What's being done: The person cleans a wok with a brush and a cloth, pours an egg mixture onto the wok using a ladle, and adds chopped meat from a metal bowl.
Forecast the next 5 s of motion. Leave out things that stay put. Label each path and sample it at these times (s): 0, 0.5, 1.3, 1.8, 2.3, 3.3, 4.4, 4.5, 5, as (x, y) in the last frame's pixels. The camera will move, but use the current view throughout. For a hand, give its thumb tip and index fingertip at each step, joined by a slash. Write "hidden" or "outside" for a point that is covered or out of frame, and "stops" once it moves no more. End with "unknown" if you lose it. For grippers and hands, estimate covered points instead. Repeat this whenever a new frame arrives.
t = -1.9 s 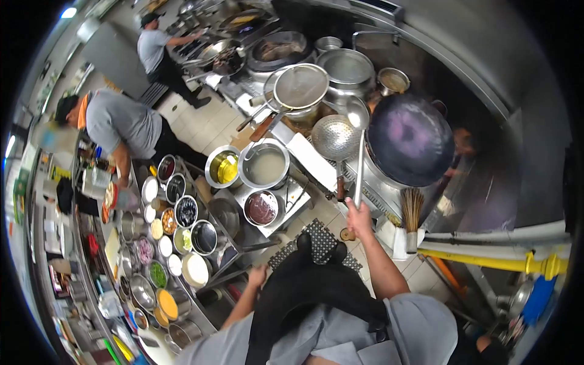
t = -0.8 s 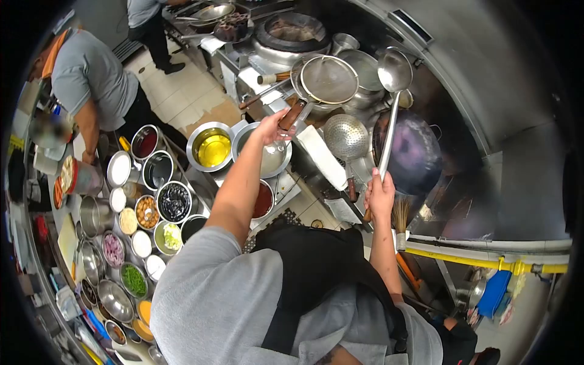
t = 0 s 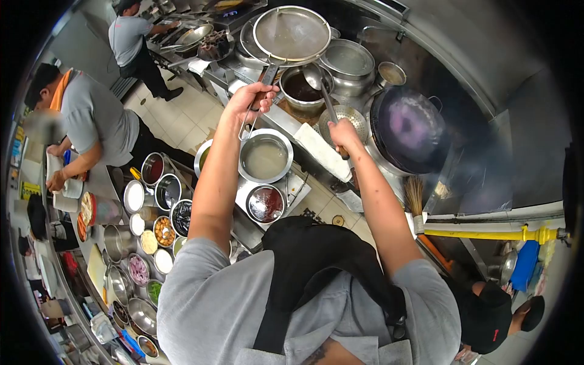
long metal ladle: (327, 100) (316, 97) (395, 123) (420, 166) (426, 135) (401, 163) (315, 103) (316, 102) (339, 100)
mesh strainer with wooden handle: (290, 36) (302, 40) (304, 51) (313, 74) (310, 78) (311, 70) (297, 50) (298, 50) (303, 46)
left hand: (269, 86)/(277, 89) (278, 85)/(287, 89) (284, 98)/(294, 101) (298, 119)/(306, 121) (299, 120)/(307, 123) (292, 114)/(292, 117) (272, 101)/(275, 104) (272, 101)/(277, 104) (276, 96)/(278, 100)
right hand: (330, 120)/(334, 133) (323, 106)/(314, 112) (405, 153)/(391, 155) (421, 183)/(412, 187) (422, 143)/(418, 147) (388, 205)/(385, 213) (314, 114)/(312, 117) (317, 109)/(316, 115) (346, 116)/(337, 121)

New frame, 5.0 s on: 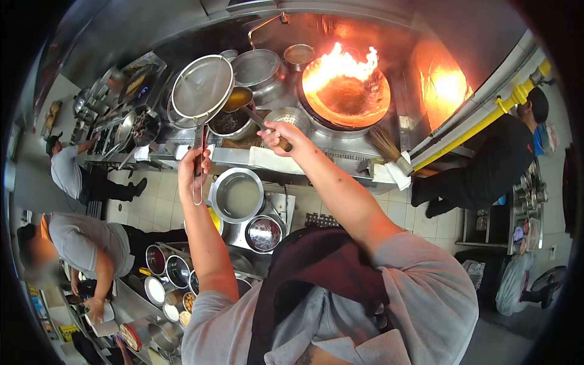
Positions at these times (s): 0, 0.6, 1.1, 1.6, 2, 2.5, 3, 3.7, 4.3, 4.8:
long metal ladle: (252, 114) (347, 110) (344, 98) (381, 97) (380, 121) (369, 147) (367, 143) (297, 85) (308, 99) (393, 109)
mesh strainer with wooden handle: (203, 89) (230, 102) (232, 108) stops
crumpled white cloth: hidden hidden hidden hidden hidden outside (312, 359) (306, 321) (255, 207) (338, 141)
left hand: (199, 148)/(203, 149) (226, 151)/(230, 151) (225, 154)/(232, 153) (213, 169)/(229, 166) (286, 215)/(292, 218) (308, 294)/(308, 291) outside (306, 324)/(306, 319) (262, 210)/(259, 204) (333, 132)/(338, 135)
right hand: (266, 123)/(262, 132) (360, 125)/(354, 133) (348, 105)/(349, 109) (383, 125)/(387, 129) (392, 159)/(393, 164) (375, 165)/(375, 170) (377, 164)/(377, 169) (303, 115)/(307, 123) (326, 130)/(325, 135) (392, 140)/(394, 147)

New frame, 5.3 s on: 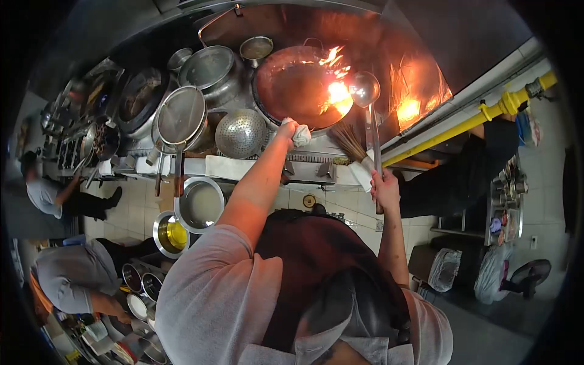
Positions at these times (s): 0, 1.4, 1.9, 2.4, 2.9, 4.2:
long metal ladle: (373, 128) (367, 125) (365, 116) (354, 99) (272, 76) (172, 49)
black wok: (303, 88) (301, 94) (295, 102) (253, 102) (203, 109) (188, 91)
crumpled white cloth: (299, 134) (305, 142) (301, 159) (291, 166) (236, 158) (175, 138)
left hand: (297, 124)/(303, 124) (304, 130)/(307, 128) (299, 138)/(303, 135) (281, 132)/(282, 132) (236, 120)/(234, 119) (193, 100)/(184, 97)
right hand: (374, 171)/(374, 176) (369, 169)/(371, 177) (385, 174)/(388, 173) (395, 144)/(398, 135) (344, 97)/(352, 88) (236, 9)/outside

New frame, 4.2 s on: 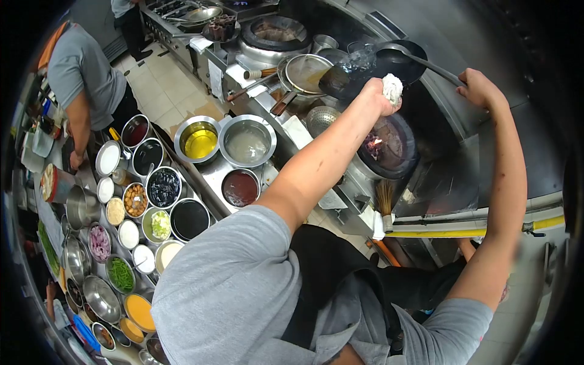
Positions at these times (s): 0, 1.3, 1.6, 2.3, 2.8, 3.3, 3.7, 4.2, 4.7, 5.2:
long metal ladle: (422, 61) hidden (421, 157) (414, 178) (415, 188) (423, 169) (412, 168) (380, 103) (349, 87) (387, 138)
black wok: (372, 73) hidden (391, 137) stops
crumpled white cloth: (391, 89) hidden (385, 168) (367, 162) (370, 163) (323, 197) (316, 205) (299, 193) (276, 187) (285, 175)

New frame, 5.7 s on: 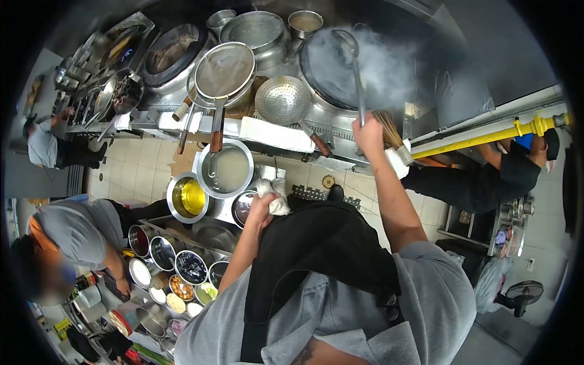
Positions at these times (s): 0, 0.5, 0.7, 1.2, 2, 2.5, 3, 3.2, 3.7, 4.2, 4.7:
long metal ladle: (357, 78) (282, 100) (282, 104) stops
black wok: (349, 69) (349, 69) (349, 69) (349, 69) (356, 68) (355, 70) (354, 67) (355, 64) (355, 75) (374, 72) (386, 86)
crumpled white cloth: (275, 200) (274, 197) (278, 190) (325, 145) (348, 113) (349, 114) (341, 103) (351, 111) (327, 109) (349, 87) (366, 140)
bamboo wok brush: (391, 135) (391, 135) (391, 135) (391, 132) (356, 52) (341, 51) (328, 49) (357, 93) (410, 73) (399, 82) (399, 93)
left hand: (276, 194)/(275, 192) (277, 186)/(279, 188) (278, 182)/(278, 181) (325, 135)/(328, 136) (346, 104)/(344, 111) (346, 106)/(345, 112) (348, 105)/(349, 110) (351, 99)/(354, 103) (330, 99)/(326, 105) (355, 90)/(339, 88) (369, 144)/(362, 134)
right hand: (357, 119)/(362, 118) (291, 132)/(298, 120) (295, 138)/(299, 132) (400, 152)/(406, 147) (355, 60)/(354, 60) (342, 58)/(343, 61) (334, 58)/(333, 60) (370, 96)/(367, 91) (422, 88)/(424, 82) (410, 95)/(411, 87) (401, 102)/(403, 97)

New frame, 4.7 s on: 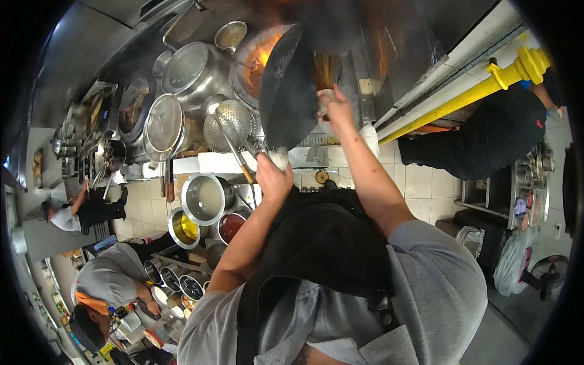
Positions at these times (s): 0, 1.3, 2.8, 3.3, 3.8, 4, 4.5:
black wok: (290, 87) (273, 65) (280, 66) stops
crumpled white cloth: (278, 160) (277, 120) (283, 122) (281, 122) (267, 139) (250, 186) (246, 247)
bamboo wok brush: (326, 80) (300, 28) (304, 32) (280, 75) (337, 77) (340, 115) (325, 158)
left hand: (284, 162)/(270, 157) (273, 111)/(279, 119) (277, 116)/(278, 118) (276, 114)/(277, 117) (262, 130)/(266, 132) (250, 176)/(252, 177) (245, 243)/(243, 235)
right hand: (319, 95)/(328, 85) (319, 39)/(325, 35) (324, 52)/(326, 43) (308, 82)/(305, 70) (352, 109)/(359, 91) (349, 142)/(357, 126) (240, 181)/(248, 182)

